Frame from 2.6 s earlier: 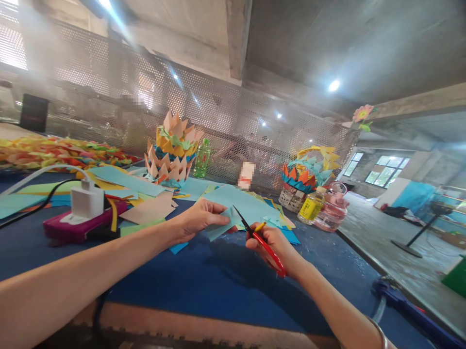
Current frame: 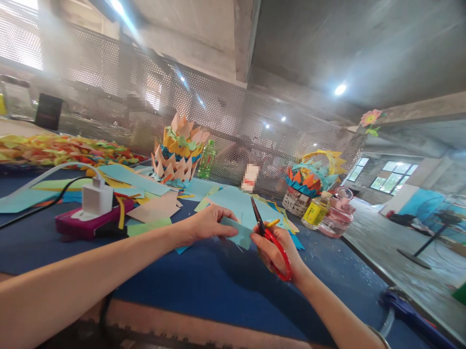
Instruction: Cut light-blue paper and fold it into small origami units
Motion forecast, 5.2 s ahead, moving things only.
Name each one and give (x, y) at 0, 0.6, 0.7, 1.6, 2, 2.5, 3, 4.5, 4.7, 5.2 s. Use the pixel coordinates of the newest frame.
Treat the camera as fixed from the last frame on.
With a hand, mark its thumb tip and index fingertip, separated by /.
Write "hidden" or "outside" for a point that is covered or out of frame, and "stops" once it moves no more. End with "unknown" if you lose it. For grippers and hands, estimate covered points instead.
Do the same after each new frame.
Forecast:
red and yellow handled scissors: (267, 236) (263, 237) (262, 237) (267, 235) (266, 233) (307, 232) hidden (315, 252) stops
small light-blue paper piece: (237, 233) (238, 224) (238, 224) (241, 239) (240, 229) (231, 215) (236, 215) (232, 206) stops
left hand: (240, 234)/(239, 231) (243, 222)/(243, 221) (242, 221)/(245, 219) (242, 236)/(257, 236) (236, 228)/(255, 218) (230, 208)/(241, 207) (229, 211)/(243, 206) (229, 205)/(226, 203) stops
right hand: (252, 234)/(253, 237) (250, 237)/(251, 241) (250, 237)/(251, 242) (257, 226)/(262, 242) (253, 229)/(255, 234) (303, 229)/(308, 230) (279, 214)/(275, 222) (247, 210)/(244, 215) (246, 214)/(241, 217) (246, 214)/(240, 213)

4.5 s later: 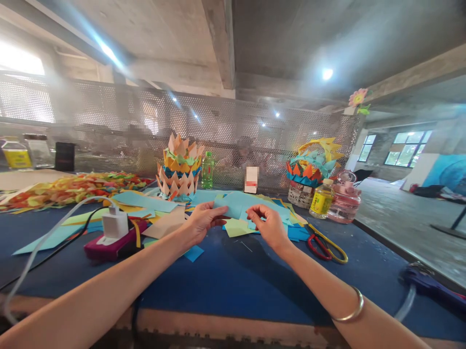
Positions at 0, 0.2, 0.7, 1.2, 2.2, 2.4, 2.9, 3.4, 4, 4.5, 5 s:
left hand: (231, 209)/(229, 208) (232, 209)/(229, 209) (232, 209)/(229, 210) (232, 211)/(229, 210) (235, 220)/(233, 212) (235, 219)/(232, 212) (231, 204)/(235, 209) (236, 218)/(237, 213) (237, 227)/(237, 220) (235, 229)/(237, 217) (234, 229)/(237, 215)
right hand: (249, 211)/(248, 216) (249, 215)/(245, 218) (249, 215)/(244, 215) (251, 221)/(245, 209) (240, 223)/(239, 217) (239, 224)/(240, 216) (249, 218)/(245, 208) (253, 217)/(245, 207) (246, 228)/(235, 226) (245, 226)/(236, 220) (240, 226)/(240, 225)

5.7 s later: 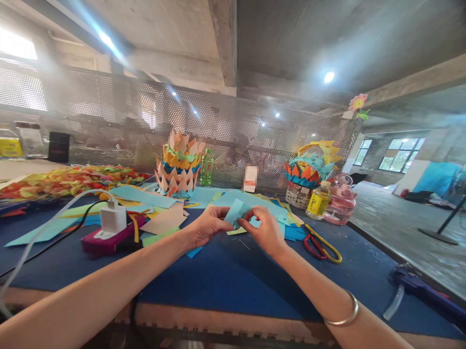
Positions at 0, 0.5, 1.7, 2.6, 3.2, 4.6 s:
small light-blue paper piece: (236, 211) (235, 211) (237, 210) (237, 209) (237, 209) (238, 232)
left hand: (237, 230)/(242, 219) (239, 229)/(241, 219) (241, 226)/(238, 229) (241, 224)/(234, 227) (235, 224)/(230, 227) (238, 219)/(234, 221)
right hand: (240, 219)/(245, 222) (240, 220)/(245, 223) (240, 220)/(247, 207) (241, 221)/(246, 206) (243, 220)/(247, 206) (242, 219)/(243, 218)

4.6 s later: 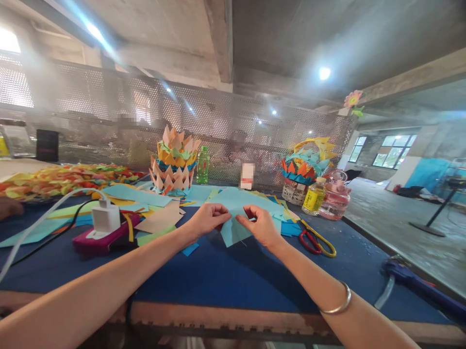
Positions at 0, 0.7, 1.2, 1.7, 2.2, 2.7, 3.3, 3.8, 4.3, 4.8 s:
left hand: (235, 217)/(231, 218) (233, 212)/(232, 216) (233, 211)/(231, 215) (234, 212)/(231, 216) (235, 214)/(233, 219) (234, 214)/(232, 220) (232, 213)/(231, 218) (230, 210)/(229, 214) stops
right hand: (238, 217)/(239, 216) (242, 217)/(231, 212) (242, 217)/(231, 213) (246, 209)/(236, 207) (237, 216)/(236, 225) (236, 218)/(234, 224) (237, 216)/(233, 221) (241, 215)/(237, 220) stops

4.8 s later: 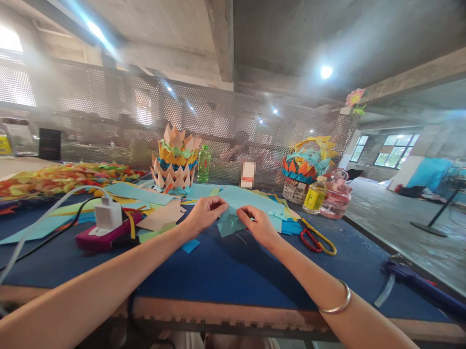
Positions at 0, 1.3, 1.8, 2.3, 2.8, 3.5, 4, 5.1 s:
small light-blue paper piece: (230, 222) (232, 206) stops
left hand: (230, 206)/(228, 211) (232, 207)/(229, 209) (232, 208)/(230, 211) (233, 209)/(231, 211) (236, 212)/(232, 216) (237, 222)/(235, 214) stops
right hand: (239, 211)/(237, 216) (249, 213)/(239, 199) (239, 218)/(231, 216) (234, 219)/(234, 221) (236, 215)/(240, 218) (237, 215)/(240, 217) (240, 215)/(239, 211) (239, 217)/(240, 210)

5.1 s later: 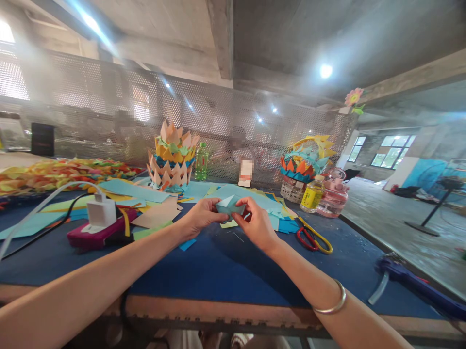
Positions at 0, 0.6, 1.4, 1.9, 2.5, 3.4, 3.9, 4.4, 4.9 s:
left hand: (232, 219)/(230, 211) (233, 222)/(229, 211) (229, 224)/(230, 207) (224, 205)/(223, 200) (225, 200)/(226, 203) (226, 202)/(227, 204) (229, 204)/(227, 210) (230, 206)/(230, 213) (231, 206)/(231, 215)
right hand: (235, 215)/(237, 208) (236, 215)/(239, 207) (252, 217)/(237, 206) (241, 217)/(236, 192) (235, 218)/(227, 209) (234, 221)/(225, 217) (231, 219)/(228, 218) (232, 214)/(235, 216) (231, 216)/(236, 205)

